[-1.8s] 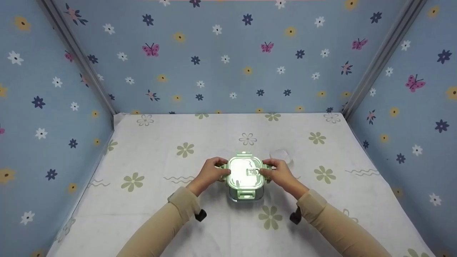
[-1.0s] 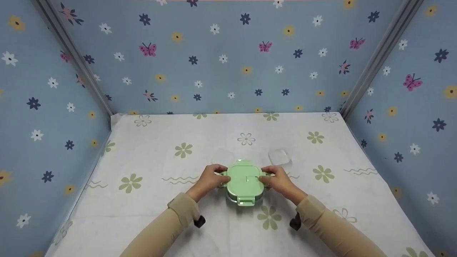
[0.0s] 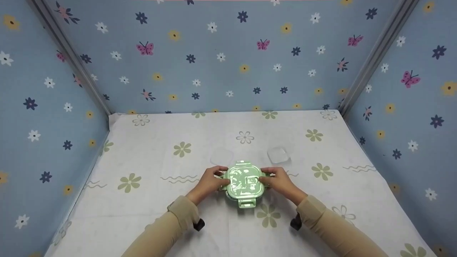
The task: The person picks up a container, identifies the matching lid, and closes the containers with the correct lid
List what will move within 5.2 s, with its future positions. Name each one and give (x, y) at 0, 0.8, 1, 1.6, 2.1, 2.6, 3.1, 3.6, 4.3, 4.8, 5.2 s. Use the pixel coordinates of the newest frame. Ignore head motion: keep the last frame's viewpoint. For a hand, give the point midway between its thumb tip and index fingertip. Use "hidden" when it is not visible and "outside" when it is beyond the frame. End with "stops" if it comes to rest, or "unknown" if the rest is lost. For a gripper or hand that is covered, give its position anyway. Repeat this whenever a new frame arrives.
left hand: (225, 172) (224, 172) (224, 172) (232, 169) stops

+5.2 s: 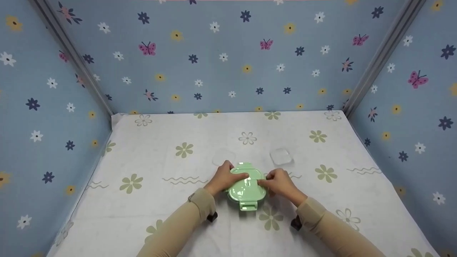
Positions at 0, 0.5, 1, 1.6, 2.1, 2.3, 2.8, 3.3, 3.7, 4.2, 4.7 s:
left hand: (236, 169) (236, 169) (236, 169) (236, 169) (236, 169) (236, 169) (236, 169) (233, 167) (230, 166) (225, 169) (222, 173)
right hand: (256, 180) (257, 180) (257, 181) (256, 181) (255, 181) (256, 181) (255, 180) (254, 172) (249, 169) (242, 169) (239, 169)

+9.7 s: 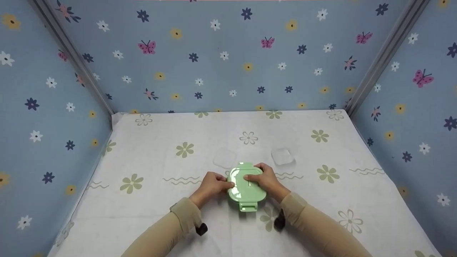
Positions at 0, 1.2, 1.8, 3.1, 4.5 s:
right hand: (243, 169) (253, 170) (254, 171) (257, 175) (251, 168)

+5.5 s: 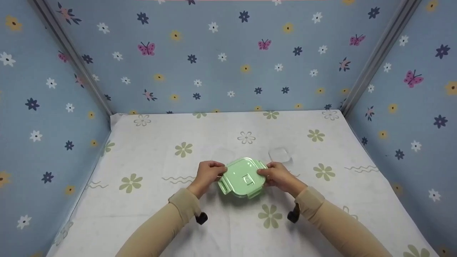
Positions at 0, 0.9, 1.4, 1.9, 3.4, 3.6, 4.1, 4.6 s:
left hand: (221, 164) (226, 162) (227, 162) (228, 164) (227, 171) stops
right hand: (255, 168) (252, 181) (253, 180) (255, 178) stops

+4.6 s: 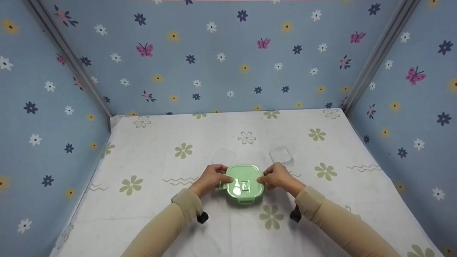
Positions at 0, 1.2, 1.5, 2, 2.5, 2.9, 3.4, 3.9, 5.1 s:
left hand: (227, 173) (227, 173) (227, 172) (227, 173) (227, 173) (227, 172) (226, 171) (224, 172) (220, 179)
right hand: (256, 175) (255, 177) (254, 177) (253, 177) (253, 175) (254, 174) (252, 170) (248, 167) (243, 169)

